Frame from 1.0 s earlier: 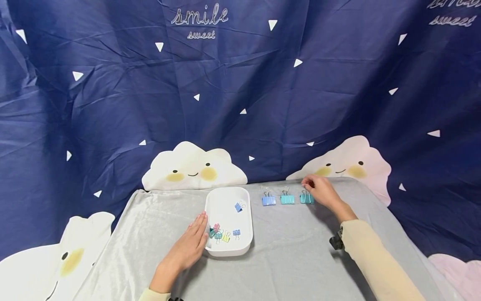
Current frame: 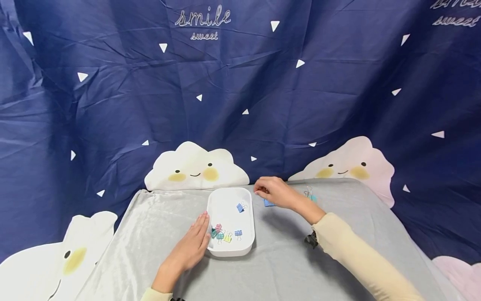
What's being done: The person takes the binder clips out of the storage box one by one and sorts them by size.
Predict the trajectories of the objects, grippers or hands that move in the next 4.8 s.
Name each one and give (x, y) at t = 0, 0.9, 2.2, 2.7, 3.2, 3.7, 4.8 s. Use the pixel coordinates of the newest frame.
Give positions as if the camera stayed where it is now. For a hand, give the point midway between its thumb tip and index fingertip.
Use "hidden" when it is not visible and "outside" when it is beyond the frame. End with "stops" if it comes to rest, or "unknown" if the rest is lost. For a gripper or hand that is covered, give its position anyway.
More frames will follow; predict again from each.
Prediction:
medium teal binder clip: (214, 233) (214, 233) hidden (223, 227) (223, 221) (224, 215) (235, 198)
right hand: (260, 193) (222, 228) (227, 229) (227, 226) (227, 220) (228, 216) (242, 196)

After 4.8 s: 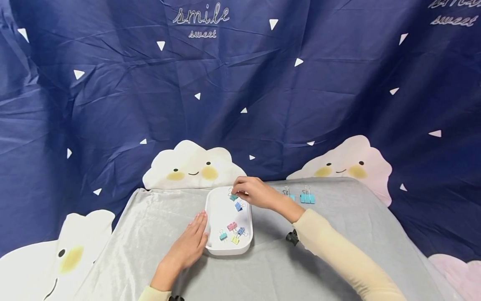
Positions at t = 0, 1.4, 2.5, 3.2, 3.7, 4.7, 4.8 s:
medium teal binder clip: (234, 196) (265, 194) (271, 207) (272, 212) stops
right hand: (240, 195) (272, 193) (279, 206) (280, 211) stops

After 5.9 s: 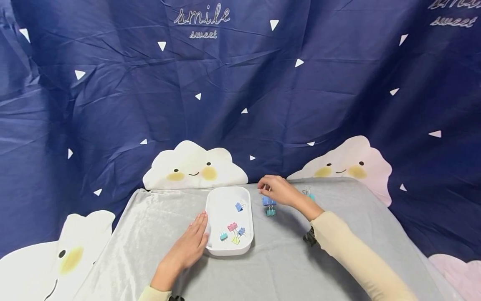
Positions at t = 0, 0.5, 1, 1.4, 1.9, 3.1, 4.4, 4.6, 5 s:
medium blue binder clip: (239, 207) (239, 207) (239, 207) (239, 207) hidden (237, 202) (247, 187) (252, 184) (264, 185)
right hand: (264, 190) (246, 191) (237, 198) (239, 201) (245, 208) (244, 203) (252, 184) (258, 182) (272, 183)

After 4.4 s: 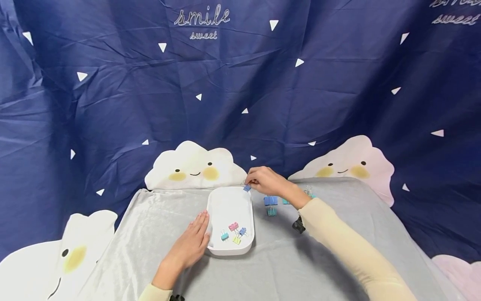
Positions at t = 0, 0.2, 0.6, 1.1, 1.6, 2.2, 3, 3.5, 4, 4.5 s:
medium blue binder clip: (247, 187) (252, 184) (264, 185) (280, 190) (287, 200) (291, 208) stops
right hand: (252, 184) (258, 182) (273, 183) (288, 189) (297, 199) (299, 208) (300, 211) (299, 211) (299, 208) (290, 200)

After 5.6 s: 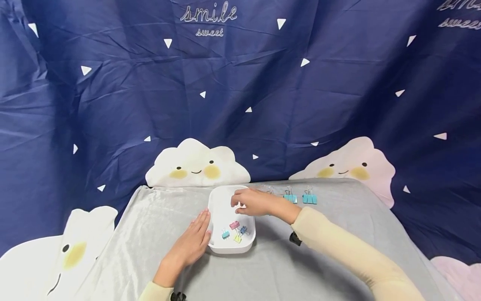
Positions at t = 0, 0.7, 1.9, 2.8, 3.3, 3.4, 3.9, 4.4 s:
pink binder clip: (234, 225) hidden (236, 224) (237, 213) (240, 208) (243, 206) (255, 199) (271, 197)
right hand: (240, 210) (239, 234) (242, 227) (239, 215) (245, 205) (248, 203) (262, 198) (280, 196)

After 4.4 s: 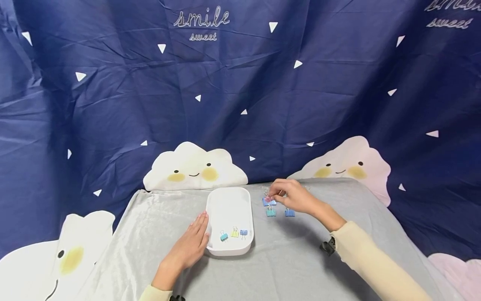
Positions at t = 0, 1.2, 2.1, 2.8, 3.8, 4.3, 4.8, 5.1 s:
pink binder clip: (268, 198) (302, 201) (310, 210) (310, 211) (310, 213) (310, 213) hidden hidden
right hand: (277, 197) (311, 202) (319, 209) (319, 211) (308, 197) (280, 196) (251, 203) (236, 211)

